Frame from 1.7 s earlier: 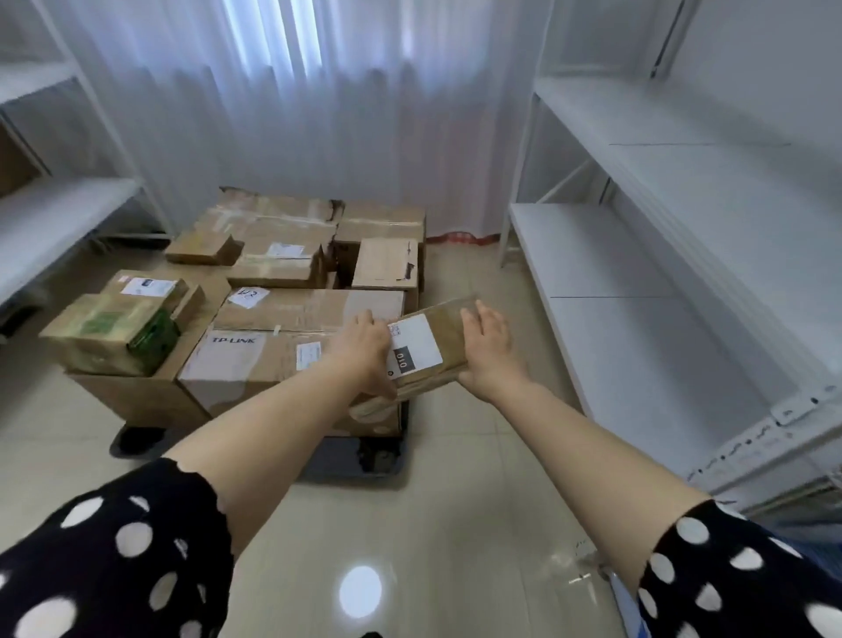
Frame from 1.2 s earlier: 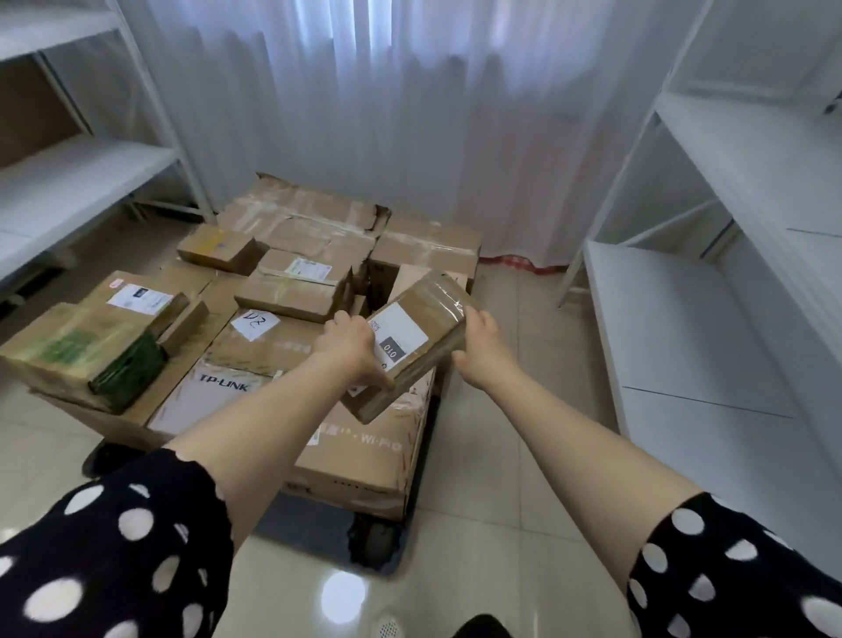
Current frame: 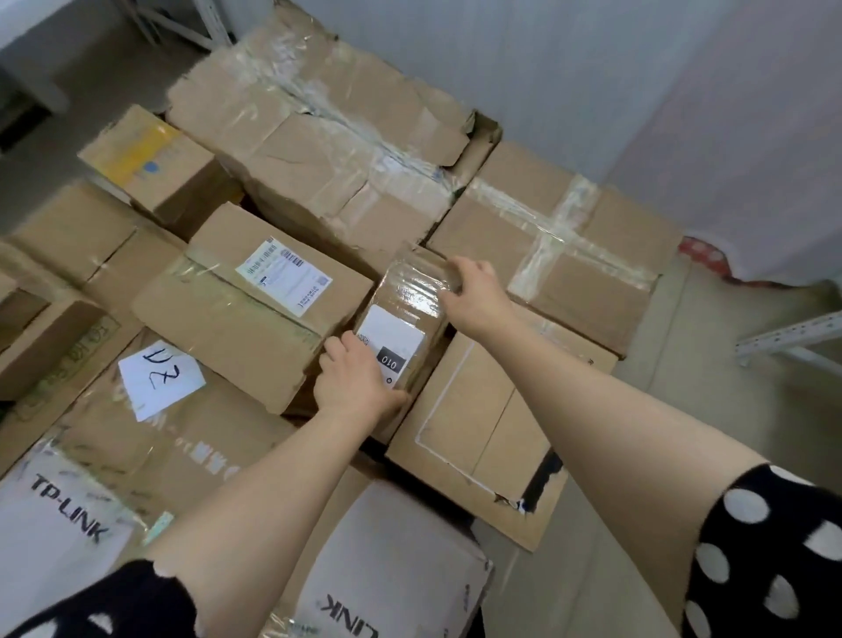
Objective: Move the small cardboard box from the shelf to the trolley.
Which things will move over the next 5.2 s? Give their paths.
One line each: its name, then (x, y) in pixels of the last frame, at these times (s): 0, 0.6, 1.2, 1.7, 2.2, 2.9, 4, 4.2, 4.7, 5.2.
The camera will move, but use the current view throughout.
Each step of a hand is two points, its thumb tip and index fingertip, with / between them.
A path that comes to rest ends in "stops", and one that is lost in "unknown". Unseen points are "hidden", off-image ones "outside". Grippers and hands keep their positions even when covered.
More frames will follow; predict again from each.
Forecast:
small clear-taped box with 010 label: (400, 332) (405, 363) (395, 365) (399, 366) (396, 376) (403, 361) (403, 361) hidden hidden hidden
left hand: (413, 397)/(351, 343) (392, 383)/(374, 357) (390, 406)/(383, 360) (395, 416)/(362, 367) (367, 418)/(373, 406) (364, 423)/(375, 346) unknown
right hand: (440, 289)/(446, 261) (427, 325)/(426, 320) (417, 352)/(422, 358) (424, 344)/(418, 333) (415, 381)/(403, 378) (414, 442)/(446, 335) unknown

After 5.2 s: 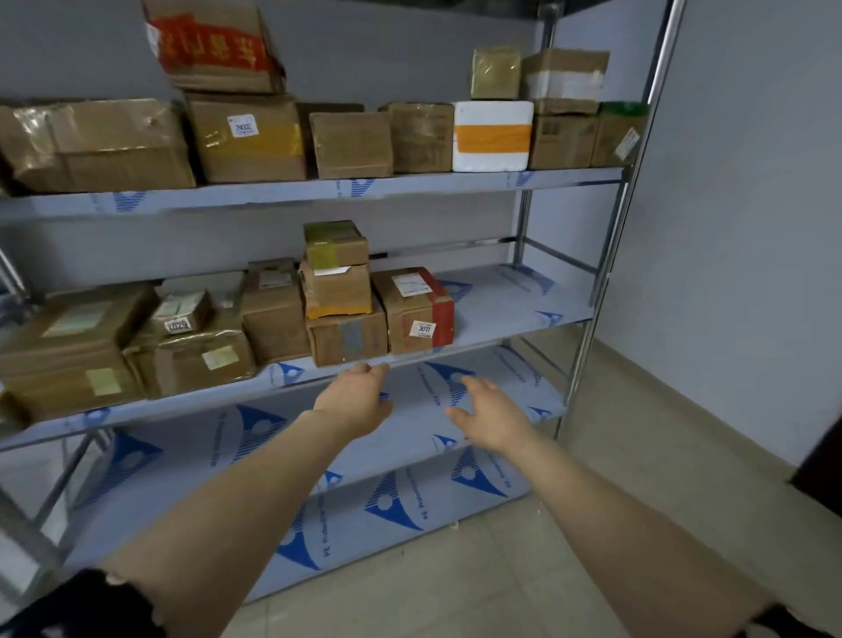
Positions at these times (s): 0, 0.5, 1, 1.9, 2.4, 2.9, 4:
red and brown cardboard box: (413, 309) (413, 309) (420, 299) (462, 309) (465, 390) outside hidden
left hand: (390, 397)/(385, 359) (414, 330)/(407, 312) (420, 311)/(396, 292) (453, 310)/(442, 311) (462, 408)/(446, 412) outside unknown
right hand: (445, 407)/(462, 373) (452, 314)/(446, 307) (447, 295)/(445, 293) (486, 311)/(486, 308) (501, 402)/(488, 389) outside unknown

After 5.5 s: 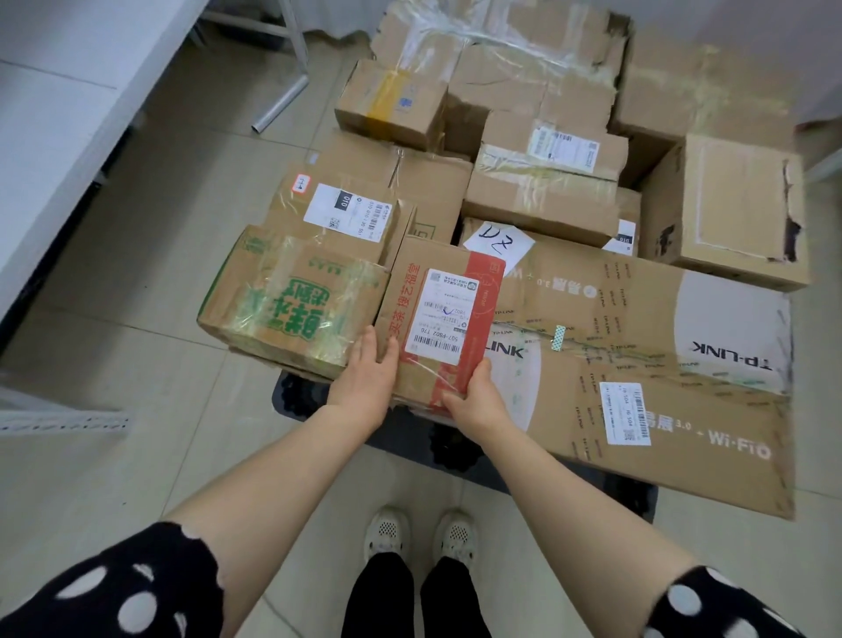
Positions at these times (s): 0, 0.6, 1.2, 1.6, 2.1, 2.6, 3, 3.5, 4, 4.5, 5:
red and brown cardboard box: (438, 322) (422, 308) stops
left hand: (372, 387)/(388, 327) (599, 421)/(644, 345) unknown
right hand: (445, 393)/(470, 361) (630, 461)/(697, 396) unknown

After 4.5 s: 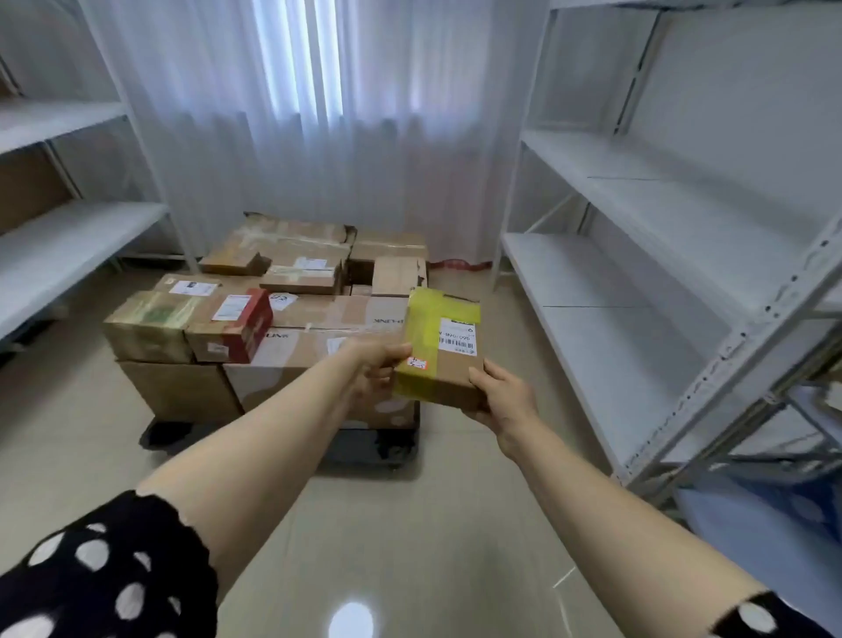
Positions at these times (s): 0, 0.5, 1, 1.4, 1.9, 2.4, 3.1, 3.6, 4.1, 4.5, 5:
small box with yellow-green tape: (438, 347) (345, 309) (313, 274) (320, 273) (342, 279) (354, 283) stops
left hand: (413, 351)/(410, 359) (326, 305)/(324, 308) (288, 260)/(288, 264) (301, 255)/(301, 259) (321, 260)/(321, 264) (337, 269)/(336, 272) (337, 283)/(344, 283) (357, 249)/(368, 243) (413, 249)/(442, 240) (532, 318)/(567, 316) outside
right hand: (468, 372)/(466, 355) (364, 309)/(364, 304) (318, 274)/(324, 270) (327, 268)/(326, 268) (344, 273)/(343, 273) (360, 272)/(357, 276) (361, 288)/(358, 289) (367, 255)/(383, 250) (414, 267)/(458, 253) (512, 365)/(567, 371) outside

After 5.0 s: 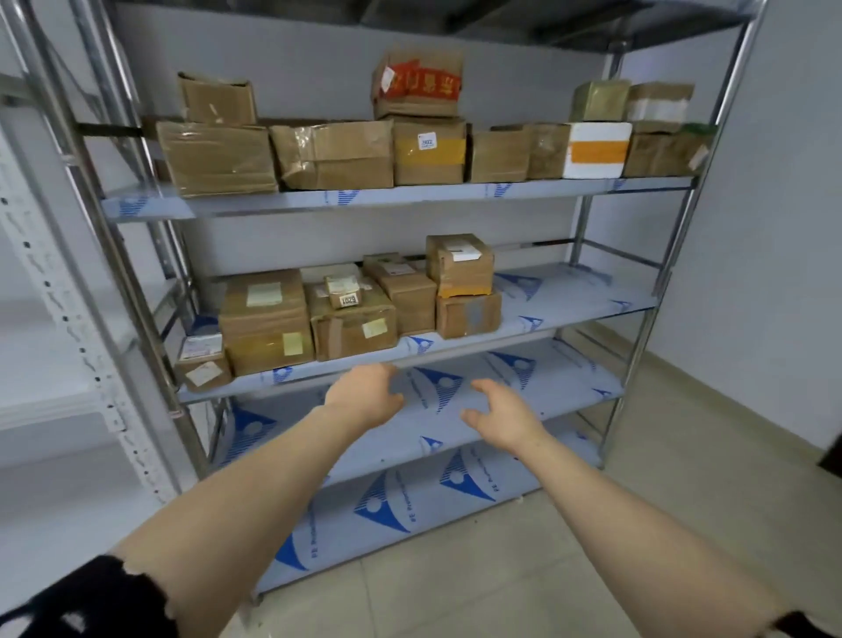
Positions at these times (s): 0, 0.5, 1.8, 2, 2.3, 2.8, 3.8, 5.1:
cardboard box with orange tape: (460, 263) (460, 263) (496, 256) (492, 276) (422, 348) outside hidden hidden
left hand: (397, 392)/(395, 368) (447, 268)/(444, 274) (479, 250)/(470, 253) (471, 274)/(456, 277) (394, 358)/(370, 366) outside unknown
right hand: (462, 410)/(472, 379) (490, 278)/(493, 281) (517, 250)/(510, 251) (514, 272)/(506, 273) (446, 337)/(435, 339) (99, 585)/(85, 607) unknown

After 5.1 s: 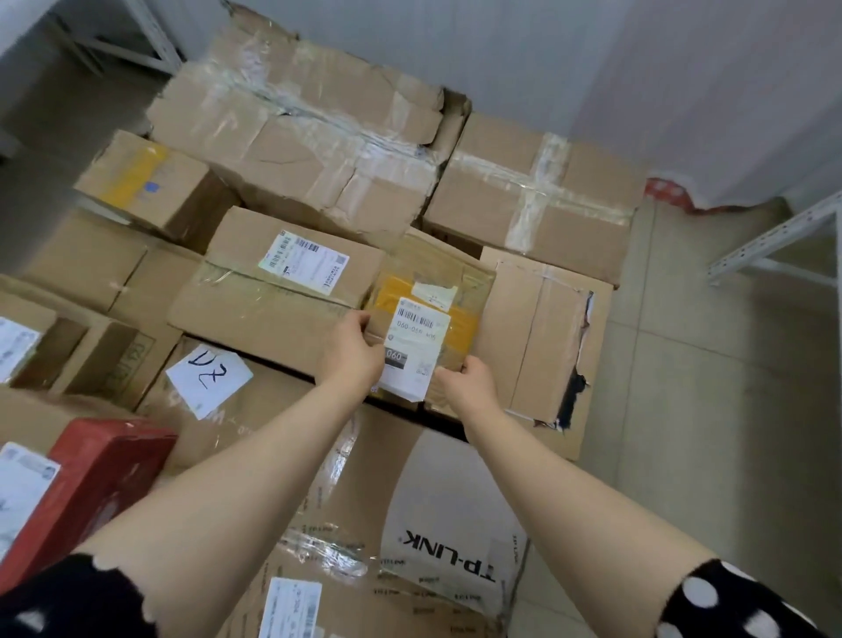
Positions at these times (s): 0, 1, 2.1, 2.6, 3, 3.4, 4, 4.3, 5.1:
cardboard box with orange tape: (424, 320) (402, 338) hidden hidden hidden hidden hidden hidden hidden
left hand: (376, 344)/(369, 315) (381, 396)/(397, 363) unknown
right hand: (431, 368)/(436, 364) (431, 419)/(408, 370) unknown

